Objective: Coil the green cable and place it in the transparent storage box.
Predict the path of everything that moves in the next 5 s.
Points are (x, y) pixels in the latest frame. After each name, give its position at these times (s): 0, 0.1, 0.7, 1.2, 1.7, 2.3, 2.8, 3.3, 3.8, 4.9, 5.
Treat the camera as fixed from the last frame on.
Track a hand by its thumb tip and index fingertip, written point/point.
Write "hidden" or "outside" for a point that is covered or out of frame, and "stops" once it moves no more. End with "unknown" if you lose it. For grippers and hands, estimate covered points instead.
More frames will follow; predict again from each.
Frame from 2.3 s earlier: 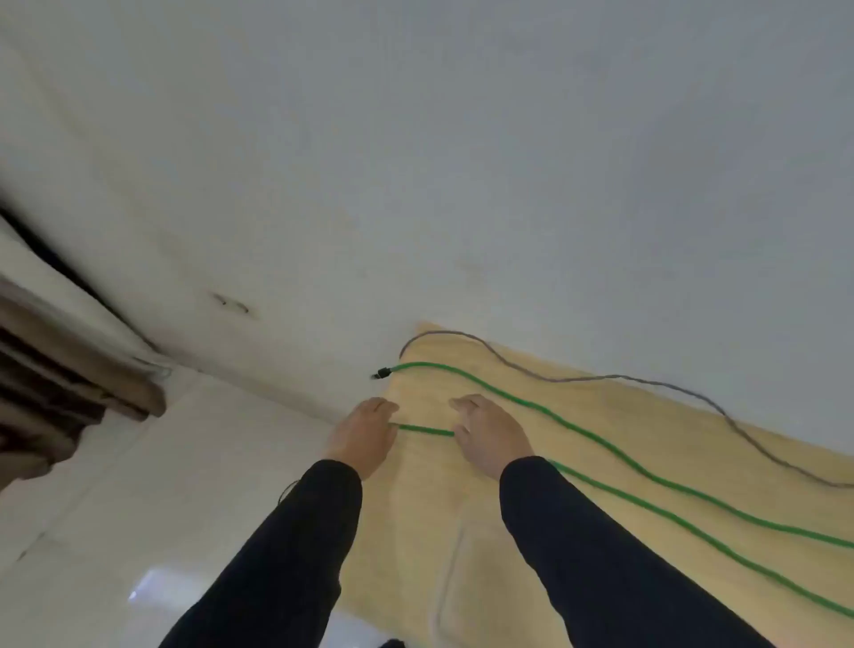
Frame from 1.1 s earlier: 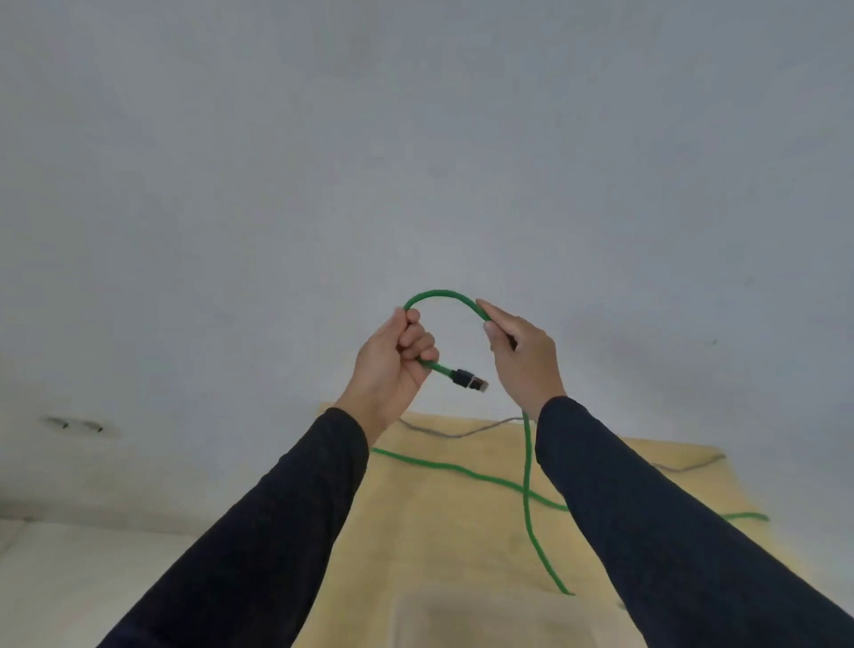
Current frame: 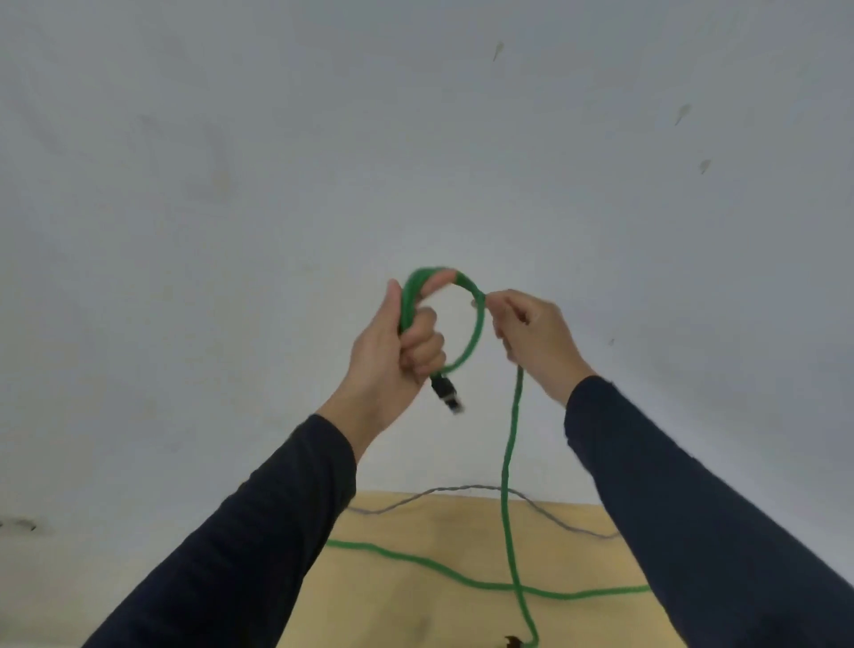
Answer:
green ethernet cable: (478, 301) (426, 276) (449, 360) (377, 266) (439, 350) (437, 380) (446, 378) (425, 390) (392, 614) outside outside
left hand: (401, 279)/(461, 279) (365, 241)/(422, 232) (427, 352)/(474, 375) (349, 228)/(395, 219) (441, 319)/(422, 374) (413, 322)/(439, 325) (419, 323)/(442, 315) (387, 347)/(410, 342) (363, 567)/(373, 553) outside outside
right hand: (486, 297)/(470, 303) (461, 333)/(442, 328) (462, 337)/(459, 342) (406, 389)/(400, 382) (420, 355)/(424, 305) (478, 336)/(460, 346) (478, 321)/(468, 330) (452, 366)/(453, 331) (422, 587)/(413, 557) outside outside

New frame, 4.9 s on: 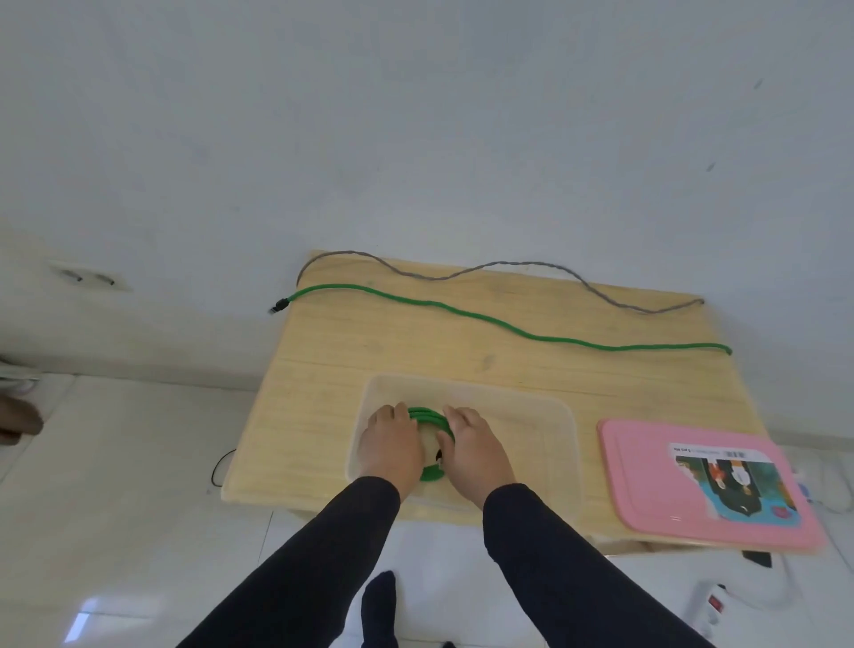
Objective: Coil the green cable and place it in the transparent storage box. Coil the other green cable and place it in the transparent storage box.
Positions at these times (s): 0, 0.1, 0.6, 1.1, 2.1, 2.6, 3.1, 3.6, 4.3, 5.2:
green ethernet cable: (500, 322) (500, 322) (500, 322) (500, 322) (498, 289) (585, 272) (558, 162) (722, 103) (612, 42) (573, 62)
left hand: (409, 415)/(401, 397) (407, 423)/(398, 401) (387, 388)/(383, 379) (290, 291)/(293, 282) (340, 218)/(358, 224) (413, 65)/(426, 65) (567, 39)/(585, 53) outside/(716, 46) outside/(651, 20) (599, 5)/(639, 49)
right hand: (441, 426)/(447, 402) (441, 427)/(447, 400) (429, 406)/(431, 375) (350, 292)/(354, 270) (388, 221)/(378, 207) (501, 205)/(489, 177) (593, 149)/(587, 156) outside outside outside

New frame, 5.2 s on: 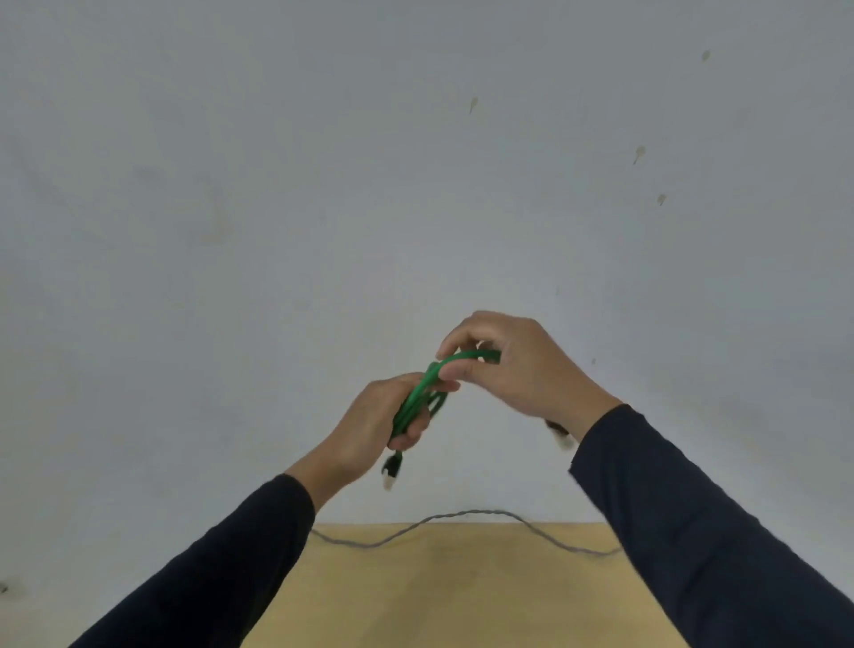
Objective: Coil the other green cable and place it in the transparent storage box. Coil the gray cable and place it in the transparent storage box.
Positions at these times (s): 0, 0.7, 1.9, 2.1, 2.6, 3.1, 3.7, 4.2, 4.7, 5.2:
green ethernet cable: (427, 385) (402, 379) (431, 429) (426, 499) outside outside outside outside outside hidden
gray ethernet cable: (467, 512) (467, 512) (467, 512) (467, 512) (467, 512) (467, 512) (467, 512) (467, 512) (467, 512) (450, 547)
left hand: (417, 374)/(452, 400) (366, 338)/(395, 330) (397, 403)/(416, 389) (399, 470)/(410, 453) outside outside outside outside (214, 576)/(221, 554) (220, 554)/(229, 541)
right hand: (439, 363)/(436, 355) (462, 375)/(432, 367) (459, 401)/(448, 382) (456, 469)/(447, 452) outside outside outside outside (302, 591)/(308, 557) (251, 539)/(252, 517)

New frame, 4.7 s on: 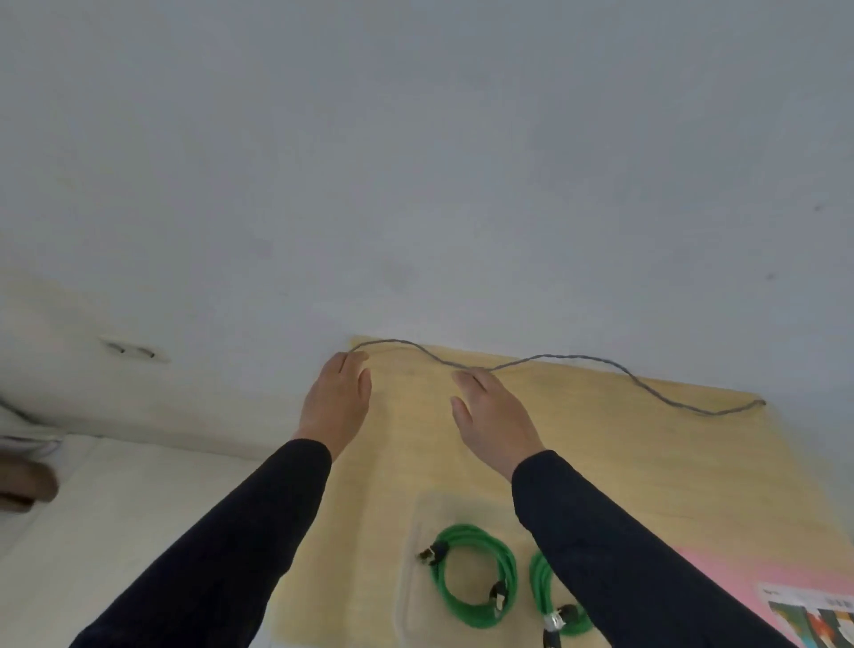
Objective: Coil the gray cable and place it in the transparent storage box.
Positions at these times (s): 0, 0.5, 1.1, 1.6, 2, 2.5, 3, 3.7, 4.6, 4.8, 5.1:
gray ethernet cable: (547, 355) (525, 376) (536, 371) (634, 342) (639, 342) (604, 169) (501, 229) (506, 174) (480, 126) (507, 197) (511, 204)
left hand: (365, 370)/(364, 353) (345, 356)/(348, 347) (340, 301)/(349, 300) (445, 205)/(466, 222) (548, 183)/(575, 189) (663, 145)/(713, 163) (585, 112)/(618, 84) (593, 9)/outside outside (555, 99)/(572, 75) (572, 121)/(592, 115)
right hand: (455, 394)/(453, 367) (374, 348)/(370, 330) (379, 293)/(368, 288) (524, 221)/(512, 203) (573, 285)/(556, 287) (734, 107)/(739, 101) (568, 228)/(562, 247) (577, 233)/(551, 233) (587, 218)/(558, 189) (588, 197)/(560, 209) (627, 165)/(610, 188)

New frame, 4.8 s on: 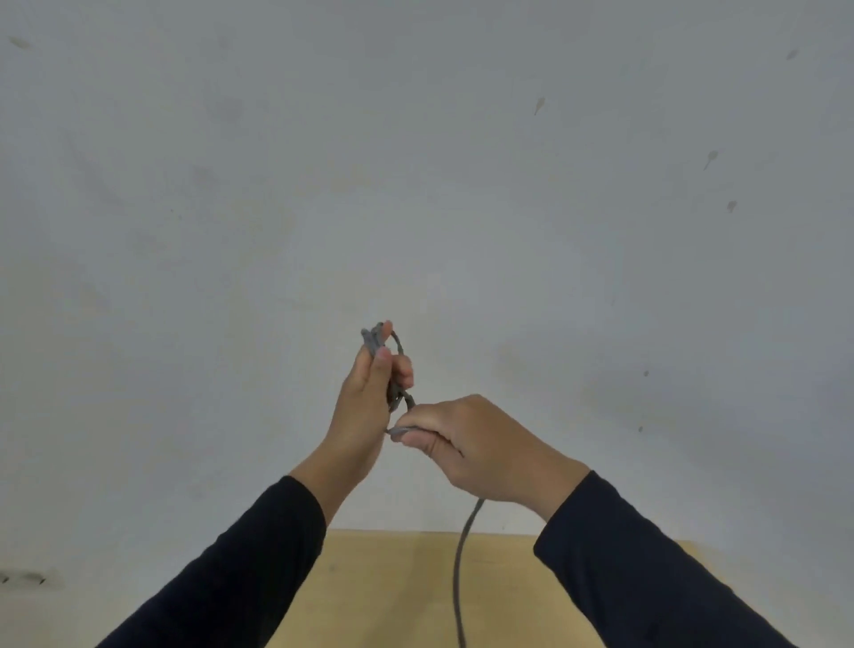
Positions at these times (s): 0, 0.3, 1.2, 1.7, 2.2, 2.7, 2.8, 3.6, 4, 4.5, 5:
gray ethernet cable: (395, 387) (399, 389) (421, 402) (434, 394) (407, 381) (443, 400) (443, 404) (443, 402) (450, 506) outside outside
left hand: (382, 342)/(397, 321) (396, 356)/(418, 345) (417, 380)/(426, 418) (391, 348)/(426, 344) (364, 340)/(394, 332) (403, 360)/(433, 354) (406, 363)/(436, 358) (405, 374)/(423, 356) (416, 483)/(430, 466) outside outside
right hand: (399, 424)/(389, 429) (429, 394)/(423, 409) (417, 390)/(417, 384) (457, 350)/(432, 345) (465, 381)/(447, 385) (514, 336)/(497, 341) (515, 339)/(496, 345) (467, 398)/(475, 363) (477, 498)/(480, 464) outside outside

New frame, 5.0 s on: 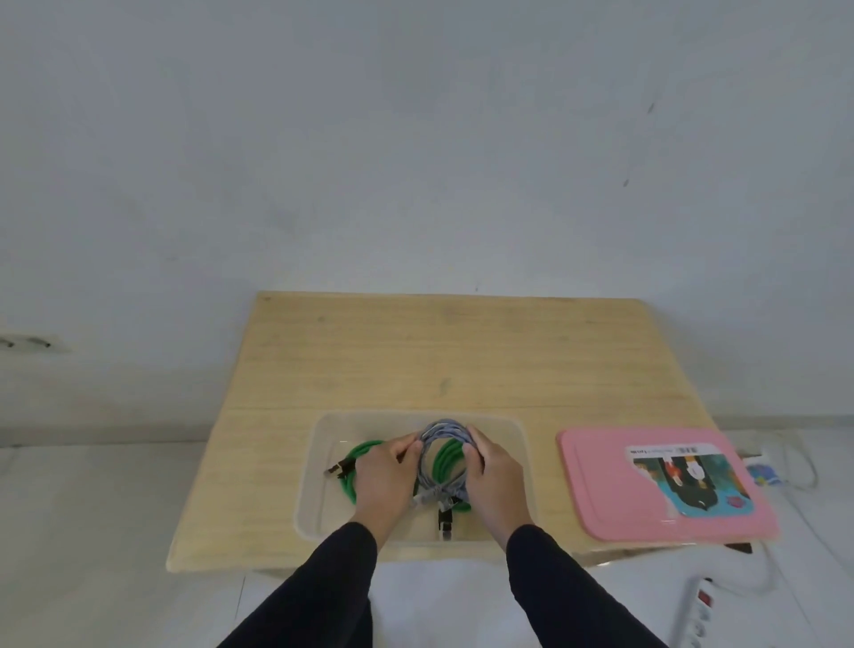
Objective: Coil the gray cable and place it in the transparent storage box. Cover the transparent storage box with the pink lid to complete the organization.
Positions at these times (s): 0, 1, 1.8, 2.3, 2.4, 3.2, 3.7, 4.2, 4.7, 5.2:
pink lid with sticker: (664, 484) (664, 484) (653, 483) (648, 476) (651, 470) (517, 403) (424, 470) (420, 463) (419, 461) (443, 343)
transparent storage box: (415, 478) (415, 478) (415, 478) (415, 478) (415, 478) (415, 478) (415, 478) (415, 478) (419, 527) (445, 395)
left hand: (417, 438)/(418, 429) (444, 443)/(445, 439) (599, 480)/(574, 459) (602, 480)/(575, 453) (605, 473)/(577, 446) (432, 399)/(412, 371) (321, 472)/(311, 443) (318, 468)/(312, 442) (316, 474)/(313, 436) (359, 345)/(354, 323)
right hand: (467, 443)/(466, 422) (476, 482)/(481, 452) (728, 492)/(730, 467) (737, 486)/(737, 458) (740, 479)/(740, 452) (608, 417)/(615, 387) (510, 488)/(523, 456) (505, 479)/(519, 446) (508, 480)/(519, 446) (518, 352)/(526, 330)

